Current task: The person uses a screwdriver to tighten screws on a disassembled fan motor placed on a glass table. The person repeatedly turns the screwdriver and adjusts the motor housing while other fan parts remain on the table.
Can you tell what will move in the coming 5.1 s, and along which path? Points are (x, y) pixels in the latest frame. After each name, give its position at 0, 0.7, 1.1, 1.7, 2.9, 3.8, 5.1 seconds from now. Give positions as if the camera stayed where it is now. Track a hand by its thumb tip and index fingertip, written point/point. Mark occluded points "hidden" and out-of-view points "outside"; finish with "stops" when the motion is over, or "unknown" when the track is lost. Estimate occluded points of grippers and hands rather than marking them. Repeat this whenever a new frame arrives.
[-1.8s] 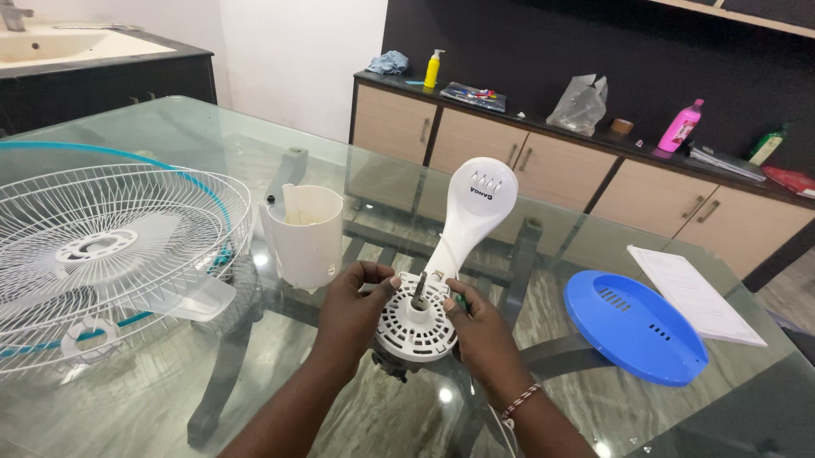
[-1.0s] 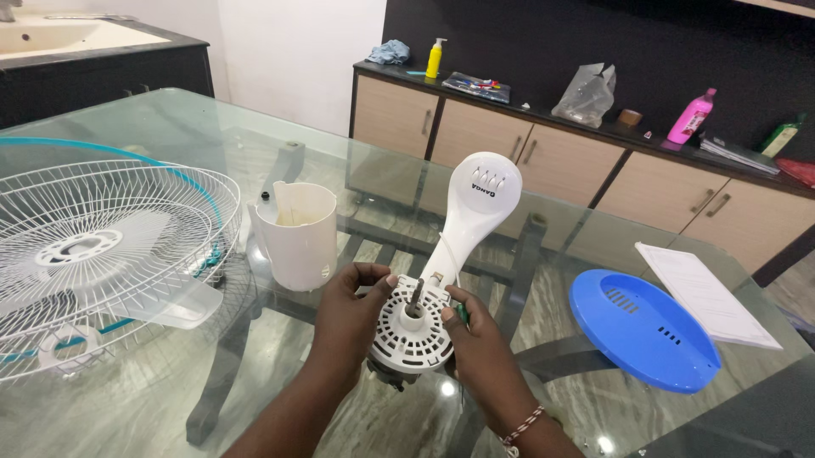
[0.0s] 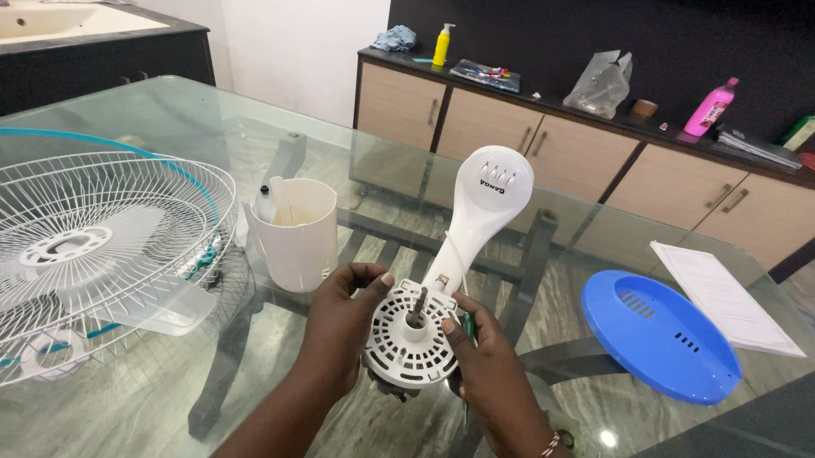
left hand: (389, 276)/(387, 276) (392, 279)/(390, 277) (393, 279)/(389, 278) (399, 284)/(395, 281) (398, 346)/(397, 324) (405, 346)/(391, 330) (393, 344)/(387, 328)

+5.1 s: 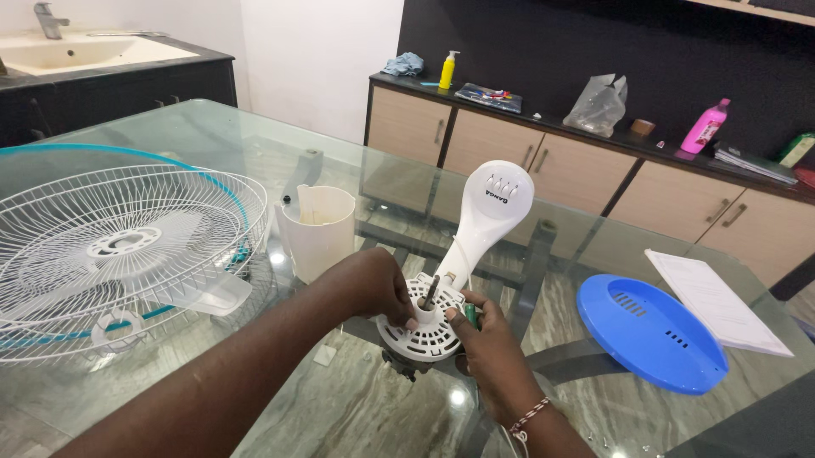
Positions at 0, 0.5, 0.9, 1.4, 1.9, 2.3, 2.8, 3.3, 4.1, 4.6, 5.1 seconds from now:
white fan motor with stand: (428, 318) (427, 317) (427, 318) (426, 314) (415, 303) (414, 299) (409, 297) (403, 300) (414, 315) stops
green-handled screwdriver: (470, 314) (469, 313) (469, 314) (468, 313) (450, 325) (439, 332) (434, 331) (431, 328) (428, 270) (419, 274) (417, 278)
left hand: (406, 327)/(400, 315) (416, 330)/(397, 320) (416, 329)/(399, 320) (414, 328)/(398, 318) (412, 324)/(397, 315) (400, 318)/(402, 312) (403, 348)/(400, 320) (402, 336)/(397, 317) stops
right hand: (450, 309)/(453, 298) (450, 310)/(455, 299) (450, 306)/(455, 300) (447, 312)/(450, 301) (414, 325)/(427, 311) (423, 334)/(418, 319) (416, 334)/(414, 323) (414, 332)/(411, 322) (441, 245)/(443, 225) (421, 253)/(425, 232) (419, 253)/(421, 234)

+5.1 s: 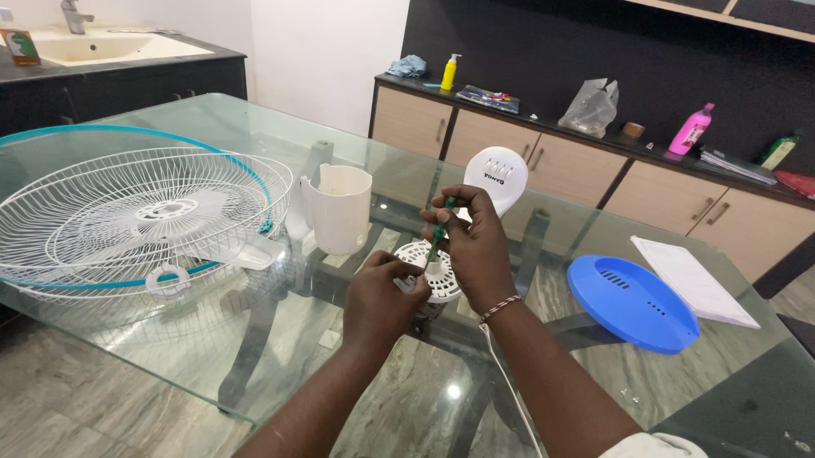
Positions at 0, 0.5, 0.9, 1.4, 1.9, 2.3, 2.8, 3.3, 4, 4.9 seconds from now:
right hand: (441, 210)/(442, 195) (438, 218)/(438, 202) (443, 214)/(443, 197) (437, 216)/(440, 198) (425, 220)/(437, 200) (433, 226)/(437, 191) (436, 224)/(435, 189) (431, 223)/(440, 197) stops

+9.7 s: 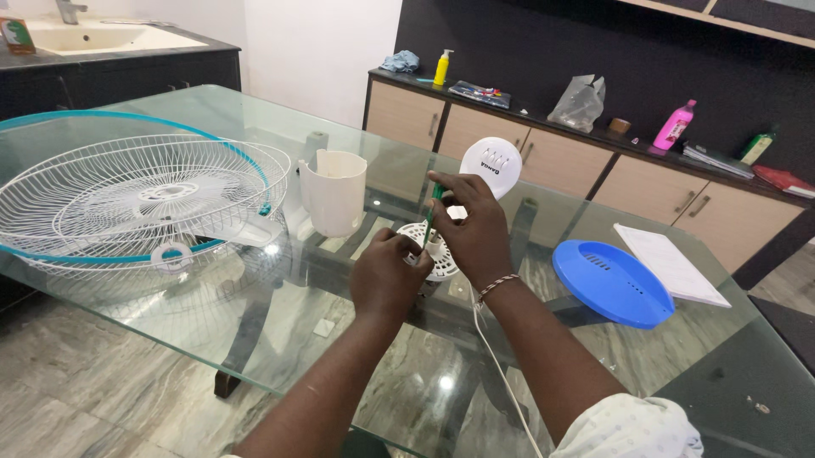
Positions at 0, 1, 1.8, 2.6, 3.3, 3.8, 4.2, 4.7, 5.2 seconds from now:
green-handled screwdriver: (432, 211) (435, 206) (435, 208) (431, 209) (461, 230) (452, 227) (459, 217) (438, 210) (438, 211)
right hand: (429, 205)/(430, 173) (426, 204)/(435, 169) (429, 204)/(434, 169) (426, 206)/(430, 170) (468, 218)/(484, 202) (458, 216)/(474, 191) (464, 210)/(481, 179) (437, 202)/(448, 161) (437, 200)/(449, 162)

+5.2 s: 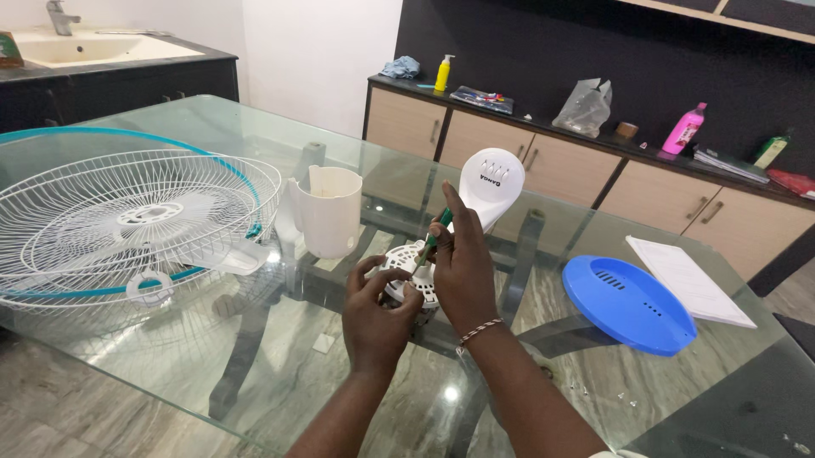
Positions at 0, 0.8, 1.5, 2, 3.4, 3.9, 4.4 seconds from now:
right hand: (433, 225)/(445, 185) (436, 231)/(436, 183) (410, 228)/(425, 190) (416, 228)/(428, 191) (417, 231)/(425, 187) (417, 230)/(424, 186) (424, 231)/(423, 184)

